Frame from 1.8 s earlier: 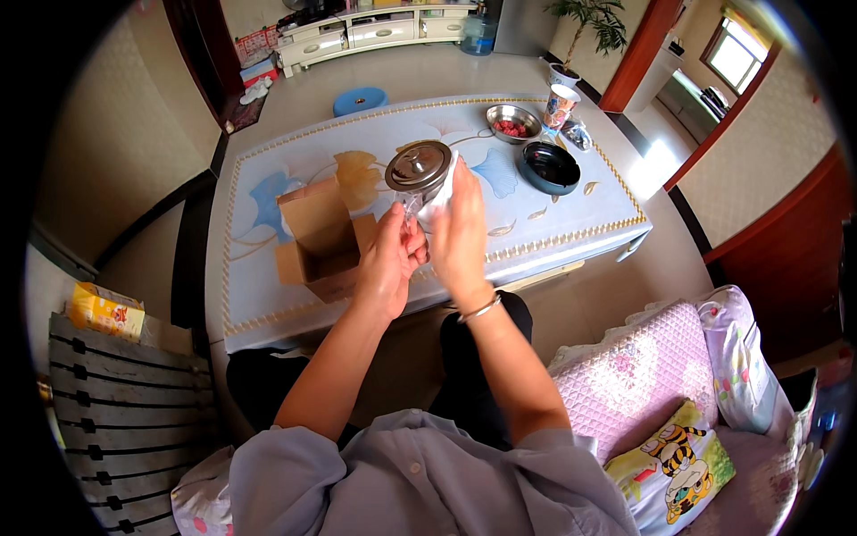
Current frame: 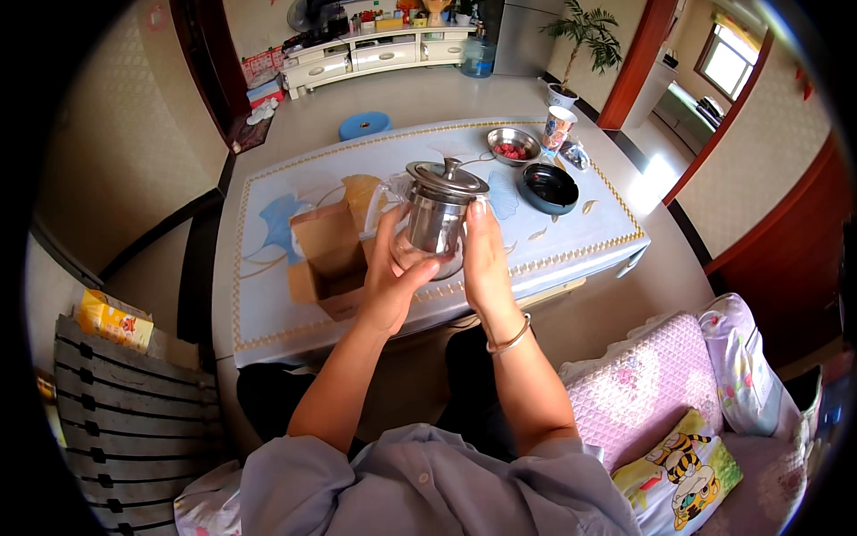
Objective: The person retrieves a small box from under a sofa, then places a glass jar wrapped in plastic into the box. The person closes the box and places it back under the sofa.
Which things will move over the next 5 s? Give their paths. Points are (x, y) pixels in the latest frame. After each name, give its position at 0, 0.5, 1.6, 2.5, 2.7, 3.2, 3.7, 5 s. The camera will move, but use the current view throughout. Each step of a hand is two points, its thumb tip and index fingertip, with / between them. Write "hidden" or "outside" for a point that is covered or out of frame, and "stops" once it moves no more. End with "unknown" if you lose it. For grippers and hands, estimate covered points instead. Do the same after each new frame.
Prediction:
glass teapot with metal lid: (437, 222) (426, 229) (394, 238) (420, 258) (434, 264) (455, 253) (455, 253) (452, 239)
white tissue: (479, 200) hidden (411, 274) (450, 250) (463, 250) (483, 250) (492, 248) hidden
left hand: (432, 263)/(411, 206) (402, 250)/(403, 208) (371, 251)/(385, 224) (422, 288)/(405, 241) (427, 292)/(412, 242) (459, 275)/(440, 240) (458, 276)/(433, 239) (489, 256)/(464, 231)
right hand: (470, 206)/(450, 191) (464, 217)/(436, 210) (429, 290)/(418, 266) (458, 255)/(457, 220) (472, 241)/(454, 222) (489, 255)/(479, 244) (498, 256)/(500, 251) (493, 246)/(482, 236)

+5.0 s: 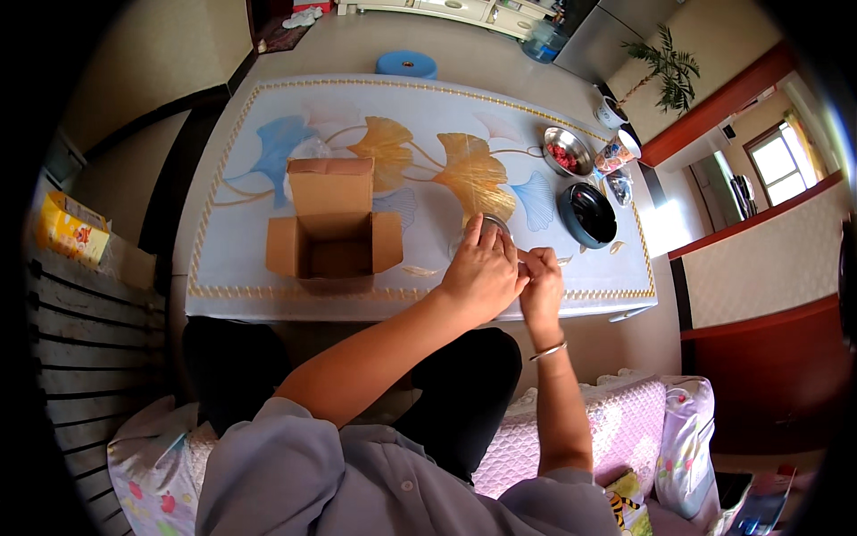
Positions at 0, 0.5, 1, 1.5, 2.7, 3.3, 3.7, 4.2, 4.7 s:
white tissue: hidden (494, 222) (506, 258) (506, 248) hidden hidden hidden hidden hidden
clear plastic bag: (307, 151) (307, 151) (307, 151) (307, 151) (307, 151) (307, 151) (317, 173) (322, 162) (289, 161)
left hand: (522, 280)/(503, 238) (502, 281)/(499, 249) (482, 257)/(495, 236) (456, 269)/(445, 222) (479, 226)/(447, 200) (290, 138)/(279, 118) (292, 145)/(295, 151) (318, 168)/(316, 186) (279, 131)/(280, 138)
right hand: (525, 263)/(518, 249) (514, 230)/(502, 217) (512, 276)/(516, 257) (504, 254)/(520, 236) (497, 228)/(504, 214) (332, 106)/(332, 98) (307, 106)/(302, 98) (323, 117)/(308, 107) (280, 96)/(268, 67)

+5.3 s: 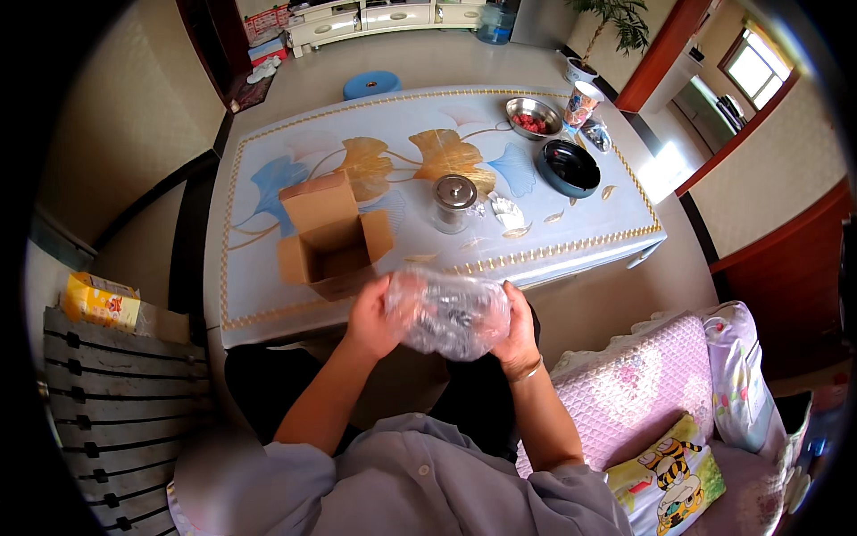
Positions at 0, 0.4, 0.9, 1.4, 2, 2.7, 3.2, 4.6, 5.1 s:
glass teapot with metal lid: (453, 204) (453, 204) (453, 204) (453, 204) (449, 210) (451, 187) (371, 162) (334, 150) (325, 151)
clear plastic bag: (449, 315) (461, 218) (456, 202) (452, 216) (451, 214) (458, 191) (387, 171) (349, 170) (342, 163)
left hand: (374, 278)/(408, 271) (400, 196)/(419, 181) (395, 175)/(411, 175) (413, 205)/(415, 205) (435, 222)/(420, 190) (462, 225)/(440, 186) (355, 197)/(384, 163) (259, 195)/(351, 124) (292, 205)/(359, 141)
right hand: (505, 280)/(477, 279) (529, 219)/(509, 198) (514, 202)/(495, 185) (483, 224)/(480, 211) (478, 231)/(485, 198) (490, 214)/(493, 186) (431, 251)/(442, 236) (423, 253)/(444, 253) (401, 263)/(428, 241)

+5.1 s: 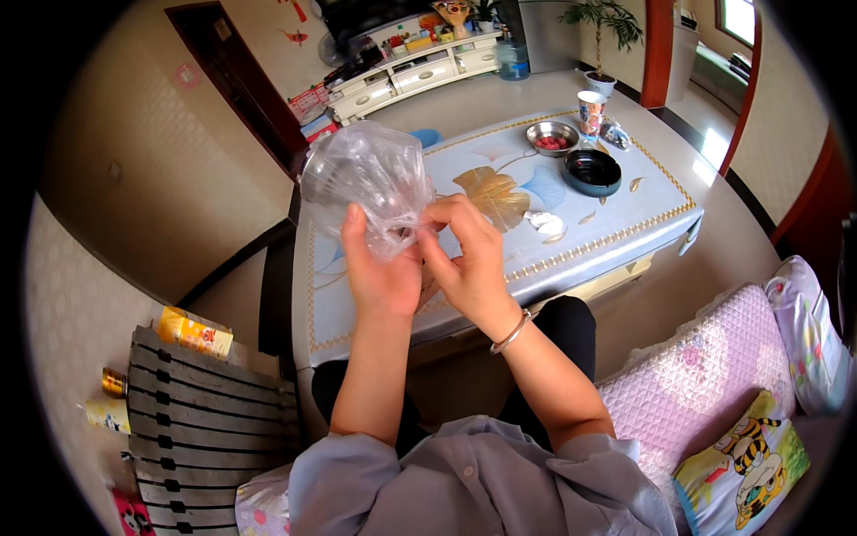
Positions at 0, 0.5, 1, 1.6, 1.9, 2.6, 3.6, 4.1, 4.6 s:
glass teapot with metal lid: (362, 182) (352, 190) (358, 208) (408, 276) (439, 296) (366, 244) (353, 257) stops
clear plastic bag: (370, 185) (360, 192) (359, 205) (389, 274) (418, 297) (356, 245) (351, 256) stops
small brown cardboard box: (427, 284) (427, 284) (427, 284) (427, 284) (427, 284) (427, 284) (427, 284) (347, 252) (331, 251)
left hand: (345, 208)/(382, 175) (345, 214)/(370, 190) (369, 230)/(382, 208) (460, 314)/(412, 258) (471, 331)/(438, 267) (377, 274)/(374, 258) (381, 280)/(361, 247) (390, 289)/(380, 264) (381, 295)/(372, 277)
right hand: (417, 241)/(425, 219) (412, 245)/(423, 219) (415, 257)/(423, 238) (500, 272)/(485, 239) (513, 297)/(503, 281) (423, 239)/(427, 233) (413, 270)/(417, 265) (431, 270)/(417, 262) (401, 261)/(386, 239)

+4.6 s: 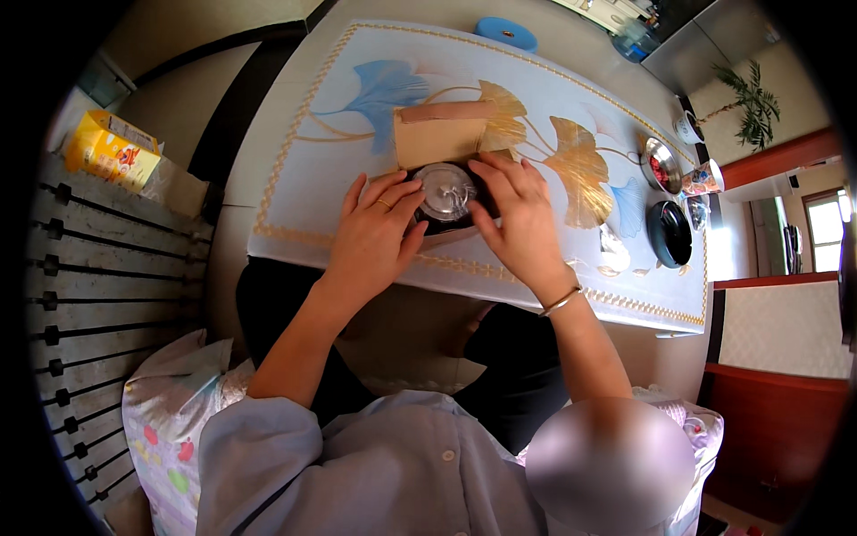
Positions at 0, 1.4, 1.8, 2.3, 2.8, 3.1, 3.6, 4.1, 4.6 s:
small brown cardboard box: (443, 181) (455, 176) (457, 196) (457, 202) stops
left hand: (418, 227)/(419, 194) (433, 202)/(438, 185) (422, 193)/(429, 151) (420, 218)/(432, 171) (426, 220)/(431, 174) (427, 219)/(443, 186) (435, 213)/(450, 189) (432, 214)/(450, 189) (433, 216)/(455, 197)
right hand: (478, 204)/(482, 163) (484, 184)/(486, 157) (482, 187)/(484, 151) (495, 205)/(486, 172) (496, 208)/(485, 176) (506, 217)/(492, 179) (507, 223)/(509, 215) (502, 225)/(504, 218) (507, 225)/(510, 211)

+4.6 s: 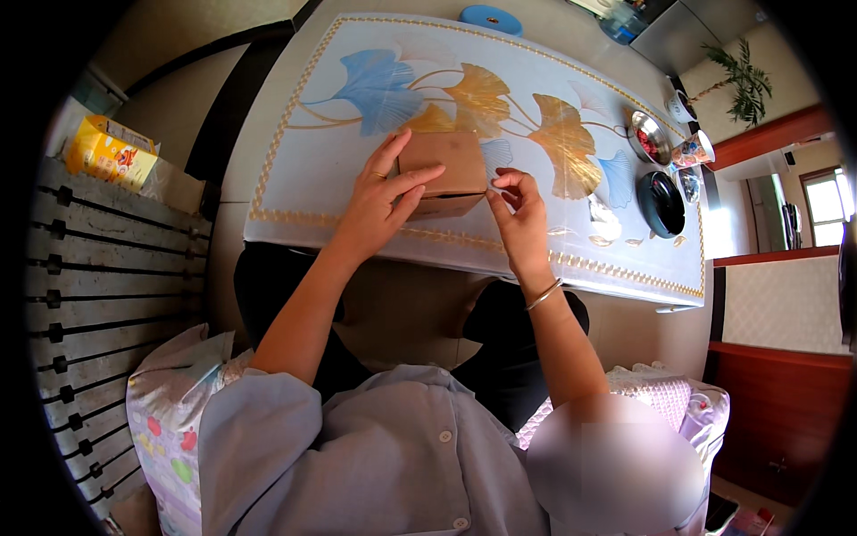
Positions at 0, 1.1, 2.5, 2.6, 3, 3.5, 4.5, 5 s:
white tissue: (604, 220) (604, 220) (604, 220) (604, 220) hidden hidden (267, 127) (253, 184)
small brown cardboard box: (443, 173) (439, 165) (590, 137) stops
left hand: (417, 187)/(437, 167) (425, 197)/(435, 165) (576, 154)/(570, 92) (584, 157)/(579, 98) (597, 232)/(596, 200) (490, 205)/(471, 164) (259, 158)/(278, 147) (264, 156)/(283, 147)
right hand: (491, 194)/(494, 180) (462, 209)/(458, 176) (599, 168)/(617, 147) (607, 175)/(621, 153) (595, 226)/(592, 208) (466, 184)/(477, 157) (298, 128)/(281, 113) (359, 73)/(359, 58)

